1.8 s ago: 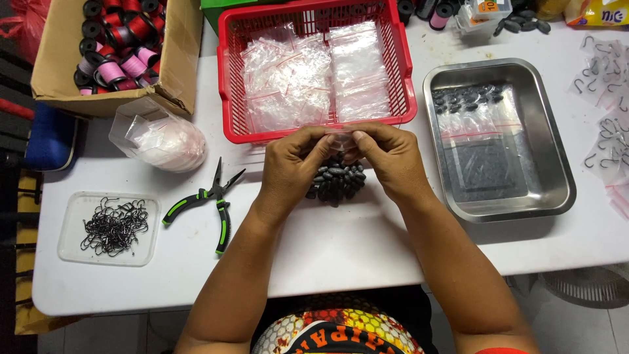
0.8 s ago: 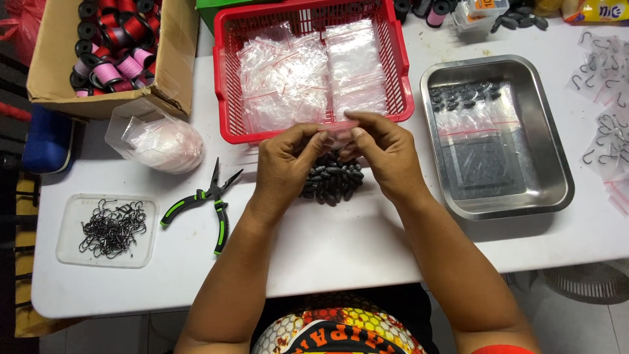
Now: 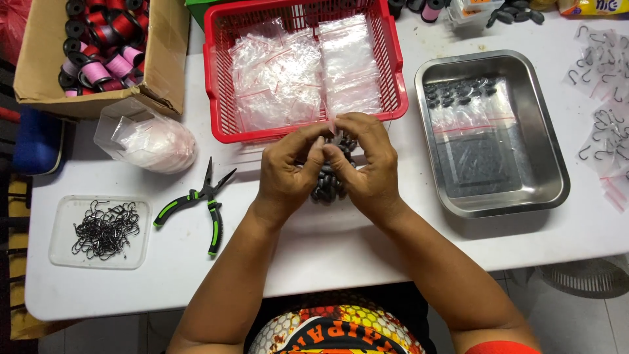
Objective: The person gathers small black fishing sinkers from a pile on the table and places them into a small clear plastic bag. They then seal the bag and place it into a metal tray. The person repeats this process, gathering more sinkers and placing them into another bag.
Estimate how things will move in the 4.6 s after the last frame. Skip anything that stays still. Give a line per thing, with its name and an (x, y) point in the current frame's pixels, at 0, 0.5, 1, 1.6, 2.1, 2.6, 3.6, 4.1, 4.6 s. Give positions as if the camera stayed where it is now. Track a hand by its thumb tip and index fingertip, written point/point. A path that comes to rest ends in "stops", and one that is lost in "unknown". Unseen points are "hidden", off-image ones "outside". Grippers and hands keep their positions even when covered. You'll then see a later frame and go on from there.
left hand: (323, 138)/(335, 125) (322, 133)/(315, 117) (329, 136)/(327, 136) stops
right hand: (328, 144)/(335, 121) (347, 131)/(335, 127) (334, 137)/(329, 130) (333, 136)/(330, 130) (332, 136)/(330, 130) (333, 137)/(329, 131) (334, 138)/(328, 133) stops

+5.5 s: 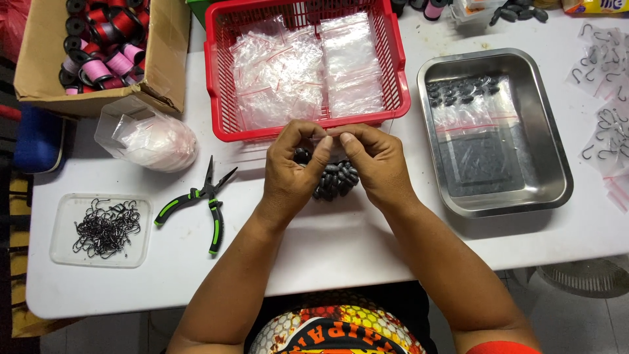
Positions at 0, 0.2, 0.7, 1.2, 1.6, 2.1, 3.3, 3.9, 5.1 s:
right hand: (338, 135)/(327, 131) (339, 137)/(331, 130) (338, 131)/(336, 128) (336, 136)/(335, 131) (342, 133)/(334, 128) (336, 138)/(335, 130) (339, 132)/(328, 130) (349, 128)/(337, 124) (349, 126)/(344, 118)

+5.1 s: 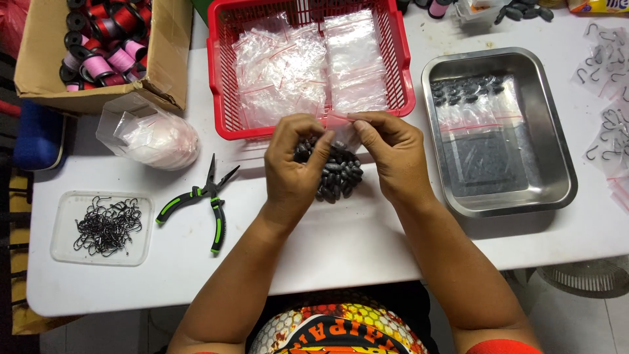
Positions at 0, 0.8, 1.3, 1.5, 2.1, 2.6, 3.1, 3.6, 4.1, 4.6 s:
small clear zip bag: (340, 132) (336, 132) (340, 140) (341, 142) (338, 143) (338, 140) (342, 143) (342, 145) (340, 142) (341, 139)
left hand: (329, 131)/(323, 127) (324, 129)/(326, 123) (334, 135)/(339, 132) (337, 137)/(339, 134) (333, 133)/(334, 134) (334, 134)/(332, 132) (332, 135)/(337, 133) (339, 137)/(343, 132) (329, 129)/(337, 126) (331, 131)/(336, 127)
right hand: (355, 125)/(349, 117) (352, 129)/(346, 114) (339, 136)/(343, 128) (339, 135)/(342, 129) (342, 136)/(338, 129) (345, 132)/(335, 129) (353, 131)/(341, 126) (342, 137)/(346, 132) (350, 131)/(343, 125) (352, 133)/(344, 125)

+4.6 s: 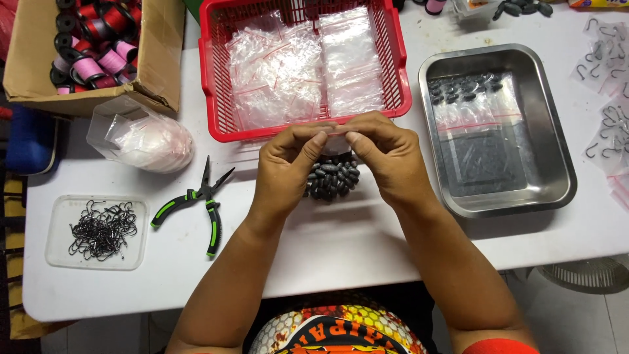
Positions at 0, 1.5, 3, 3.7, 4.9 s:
small clear zip bag: (336, 142) (343, 151) (457, 105) (502, 95) (489, 106)
left hand: (326, 134)/(331, 130) (353, 159)/(348, 141) (355, 166)/(352, 153) (355, 166)/(353, 153) (356, 169)/(356, 157)
right hand: (348, 136)/(339, 127) (363, 138)/(359, 150) (463, 108)/(448, 106) (497, 90)/(489, 87) (487, 116)/(482, 103)

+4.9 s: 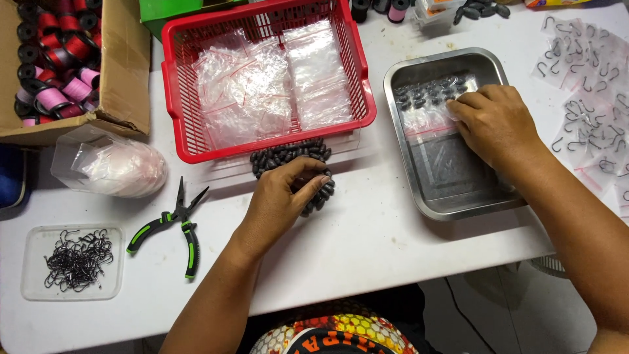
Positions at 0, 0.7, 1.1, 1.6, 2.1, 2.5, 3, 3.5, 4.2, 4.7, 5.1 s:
black oval fishing sinker: hidden hidden hidden hidden hidden hidden hidden hidden (277, 212) (272, 211) (296, 157)
left hand: (327, 181)/(327, 169) (329, 182)/(329, 169) (331, 184)/(331, 173) (333, 234)/(333, 228) (264, 237)/(279, 225) (223, 219)/(222, 211) (231, 212)/(228, 221) (241, 212)/(241, 221) (273, 218)/(270, 208) (274, 217)/(271, 207) (289, 169)/(289, 150)
right hand: (456, 117)/(450, 105) (450, 115)/(448, 102) (442, 123)/(445, 107) (456, 109)/(456, 91) (293, 242)/(291, 237) (275, 271)/(282, 265) (272, 277)/(280, 270) (275, 272)/(284, 272) (377, 119)/(364, 117) (380, 121)/(370, 119) (378, 99)/(376, 97)

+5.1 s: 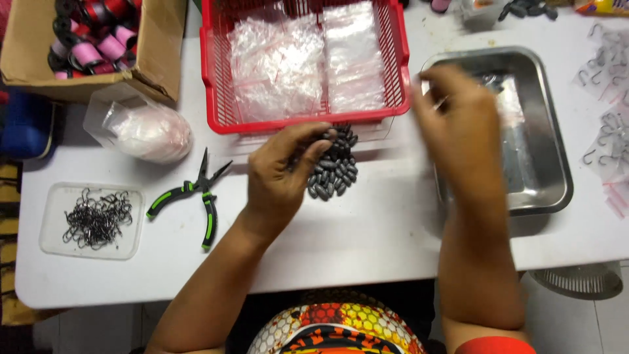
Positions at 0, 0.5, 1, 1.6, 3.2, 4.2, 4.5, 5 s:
thin clear plastic tube: hidden (383, 118) (411, 90) (368, 113) (309, 281) hidden hidden (348, 131)
left hand: (323, 145)/(325, 126) (337, 136)/(337, 124) (331, 135)/(331, 126) (329, 133)/(327, 125) (331, 139)/(325, 128) (332, 137)/(328, 129) (329, 138)/(327, 131) (335, 140)/(333, 131)
right hand: (419, 84)/(416, 83) (391, 112)/(394, 100) (435, 93)/(426, 88) (389, 105)/(383, 102) (299, 264)/(313, 275) (367, 313)/(381, 313) (366, 281)/(377, 278) (370, 124)/(360, 122)

